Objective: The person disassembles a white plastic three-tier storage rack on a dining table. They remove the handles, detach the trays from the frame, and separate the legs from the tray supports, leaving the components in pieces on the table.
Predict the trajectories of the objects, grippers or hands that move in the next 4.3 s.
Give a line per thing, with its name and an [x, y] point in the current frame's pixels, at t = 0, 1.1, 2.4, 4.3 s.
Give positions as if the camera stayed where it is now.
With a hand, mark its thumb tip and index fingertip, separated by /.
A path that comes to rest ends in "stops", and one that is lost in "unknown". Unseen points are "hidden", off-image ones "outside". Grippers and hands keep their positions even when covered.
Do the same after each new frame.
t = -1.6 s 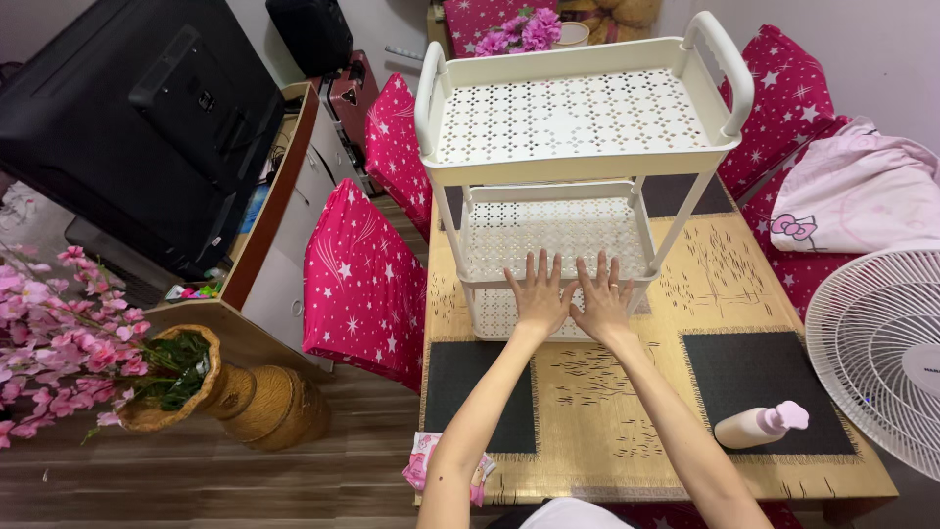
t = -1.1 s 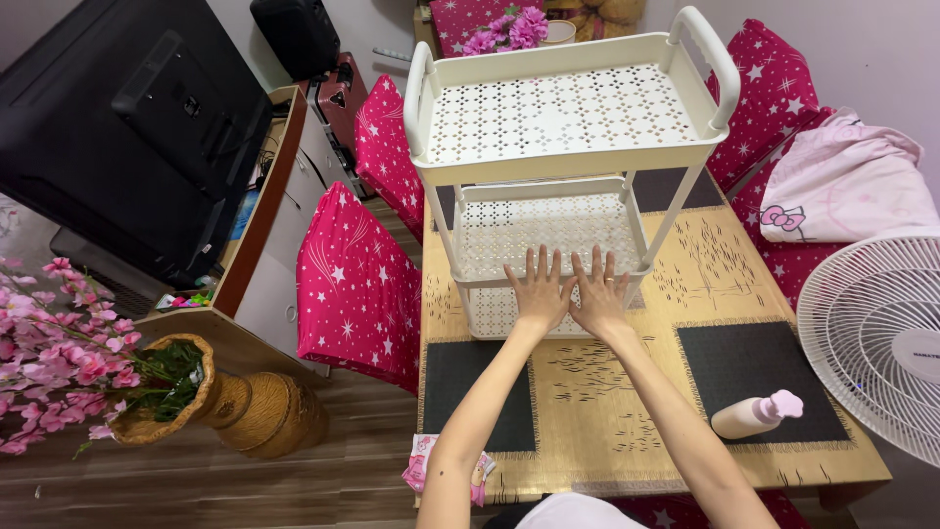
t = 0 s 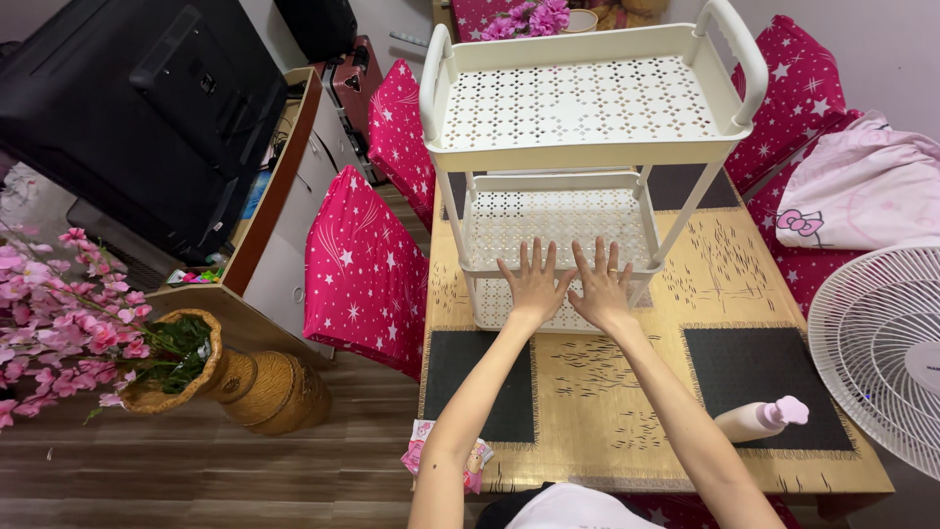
white U-shaped handle: [433, 76] [431, 74] [442, 63] [662, 96]
left hand: [573, 274]/[550, 244] [452, 135]/[429, 105] [404, 107]/[425, 97] [525, 41]/[503, 16]
right hand: [571, 296]/[575, 244] [424, 81]/[418, 91] [459, 3]/[464, 25] outside/[630, 14]

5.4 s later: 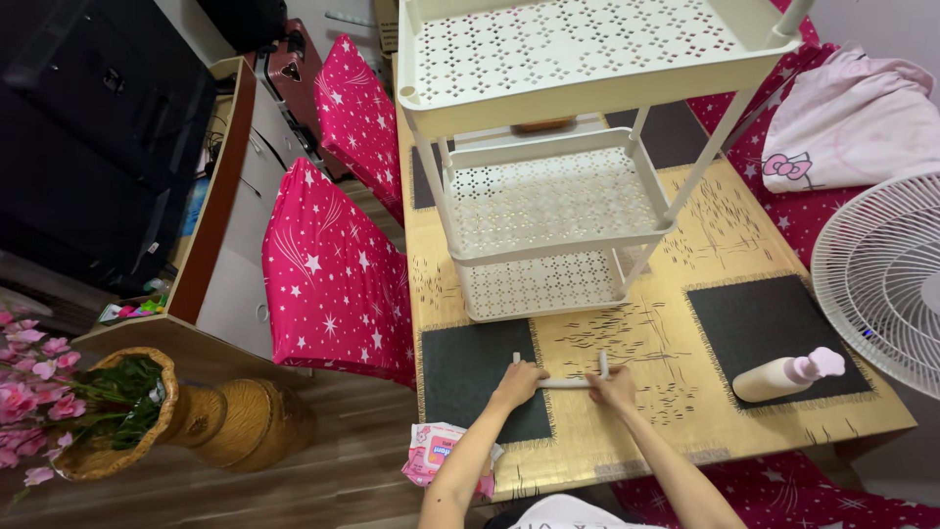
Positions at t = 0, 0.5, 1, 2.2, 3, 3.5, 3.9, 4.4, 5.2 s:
white U-shaped handle: [793, 15] [793, 15] outside outside outside outside outside outside [558, 315]
left hand: [540, 379]/[550, 375] [700, 191]/[707, 162] [780, 82]/[728, 10] [769, 68]/[709, 86] [680, 36]/outside [682, 34]/outside [679, 26]/outside [686, 41]/outside [452, 226]/[438, 209]
right hand: [583, 367]/[609, 365] [747, 161]/[746, 149] outside outside outside outside outside outside [539, 334]/[548, 322]

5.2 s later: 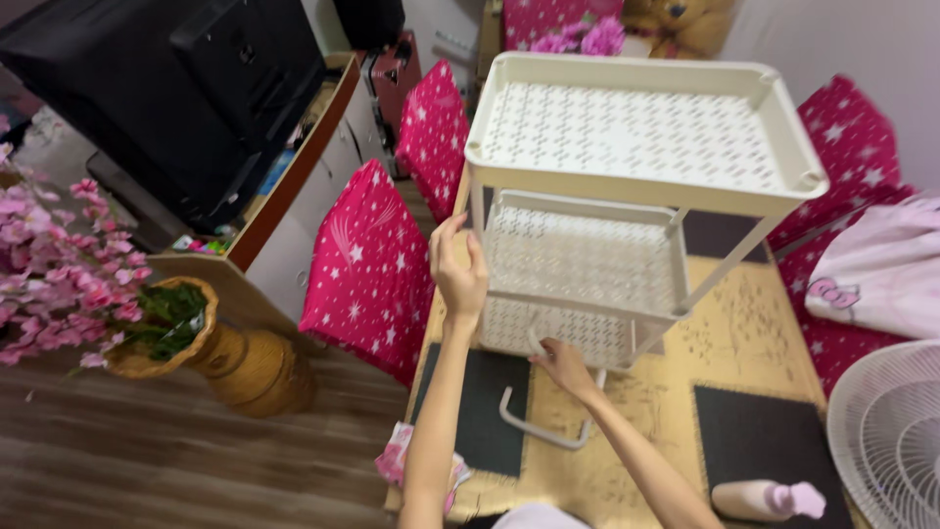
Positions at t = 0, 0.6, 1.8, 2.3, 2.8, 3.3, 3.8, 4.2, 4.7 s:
white plastic tiered rack: [590, 247] [590, 247] [590, 247] [579, 233] [610, 230] [607, 231] [608, 237] [607, 244] [610, 249]
white U-shaped handle: [551, 345] [545, 415] [540, 403] stops
white perforated tray: [634, 132] [634, 132] [634, 132] [641, 109] [684, 124] [675, 121] [679, 132] [680, 127] [671, 142]
left hand: [470, 234]/[461, 217] [460, 224]/[453, 207] [479, 167]/[466, 140] [480, 165]/[489, 149] [532, 84]/[524, 63] [521, 84]/[519, 70] [521, 96]/[513, 61] [514, 87]/[520, 91] [524, 85]/[519, 87]
right hand: [528, 358]/[540, 349] [507, 417]/[507, 410] [453, 118]/[486, 149] [460, 114]/[498, 141] [487, 36]/[520, 24] [509, 54]/[515, 46] [505, 54]/[507, 48] [502, 61]/[508, 57] [503, 81]/[518, 83]

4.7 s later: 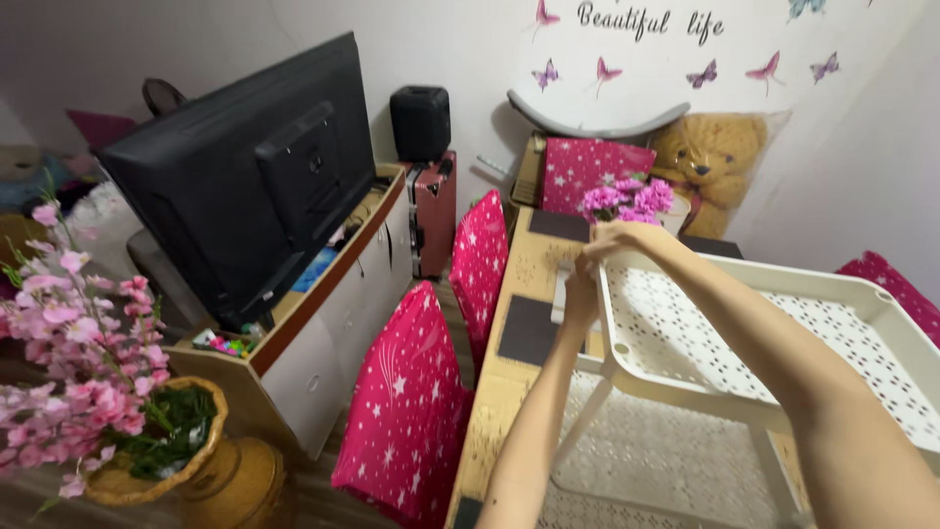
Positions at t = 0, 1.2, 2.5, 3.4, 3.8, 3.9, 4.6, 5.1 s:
white plastic tiered rack: [679, 433] [692, 447] outside outside [625, 527] [624, 523] outside [626, 523]
white perforated tray: [764, 345] [777, 347] outside outside outside outside outside outside
left hand: [605, 268]/[596, 266] [569, 313]/[562, 301] outside outside outside outside [528, 527]/outside [516, 513]/outside
right hand: [583, 261]/[596, 262] [694, 237]/[698, 208] outside outside outside outside outside outside

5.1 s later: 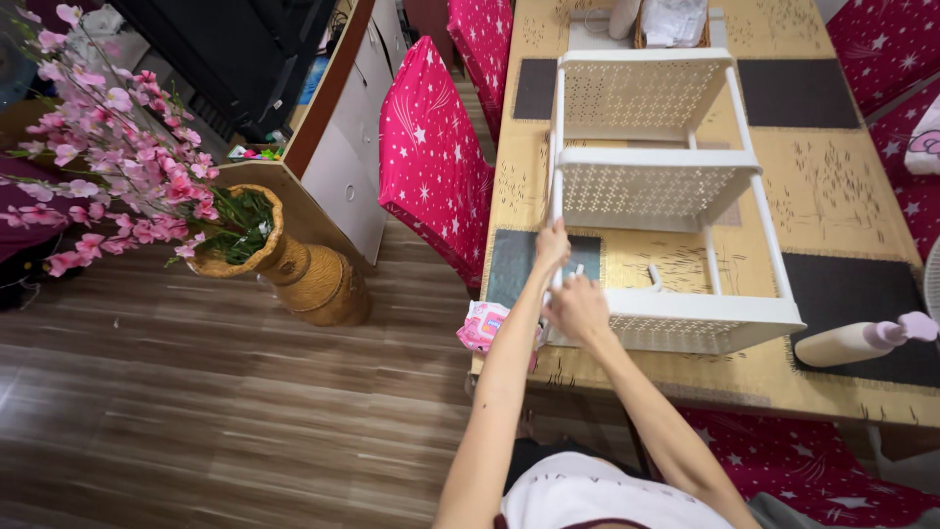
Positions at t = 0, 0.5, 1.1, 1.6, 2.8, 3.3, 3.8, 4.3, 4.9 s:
white plastic tiered rack: [652, 188] [657, 200] [662, 199] [676, 201] [689, 207] [704, 207] [696, 190] [727, 169] [660, 169]
white perforated tray: [673, 320] [668, 334] [676, 341] [672, 336] [670, 345] [675, 341] [666, 334] [705, 334] [640, 308]
left hand: [555, 214]/[561, 237] [560, 217]/[566, 242] [596, 212]/[574, 194] [754, 232]/[728, 212] [810, 258]/[813, 291] [825, 255]/[817, 280] [817, 220]/[822, 243] [736, 161]/[738, 187] [573, 151]/[577, 170]
right hand: [545, 321]/[553, 312] [544, 320]/[554, 296] [581, 315]/[602, 293] [735, 319]/[758, 299] [834, 334]/[809, 328] [840, 342]/[807, 334] [847, 326]/[821, 318] [821, 298]/[797, 294] [744, 222]/[715, 230]

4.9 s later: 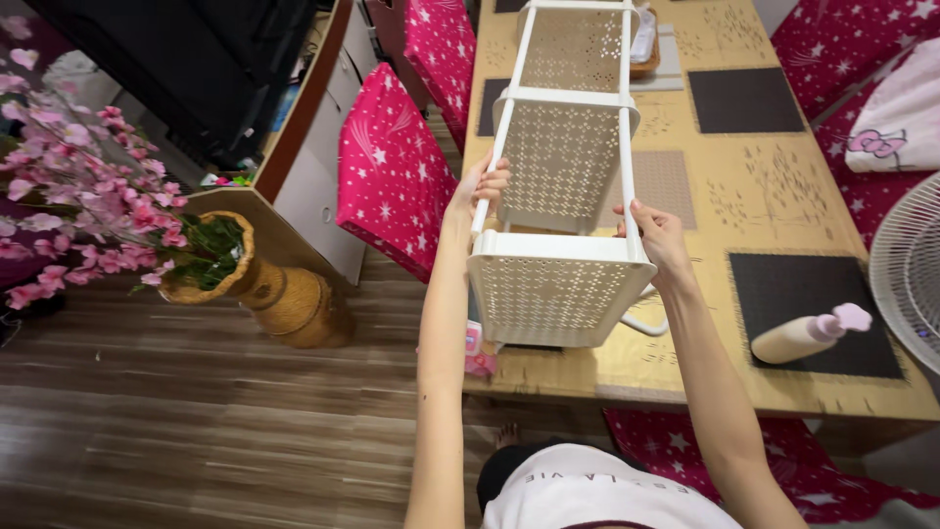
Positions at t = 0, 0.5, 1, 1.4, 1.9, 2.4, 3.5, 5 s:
white plastic tiered rack: [564, 159] [554, 150] [550, 166] [559, 157] [571, 162] [559, 164] [543, 137] [553, 150]
white perforated tray: [558, 289] [555, 282] [546, 302] [559, 293] [577, 294] [560, 295] [548, 347] [596, 337]
left hand: [491, 148]/[495, 165] [523, 143]/[507, 133] [659, 288]/[616, 250] [668, 283]/[610, 261] [661, 246]/[617, 241] [628, 146]/[637, 166] [626, 141]/[637, 161] [522, 314]/[538, 284]
right hand: [635, 201]/[615, 212] [627, 191]/[612, 192] [623, 172]/[606, 180] [625, 159]/[611, 170] [639, 159]/[621, 171] [649, 250]/[643, 228] [661, 310]/[658, 280] [726, 301]/[710, 308]

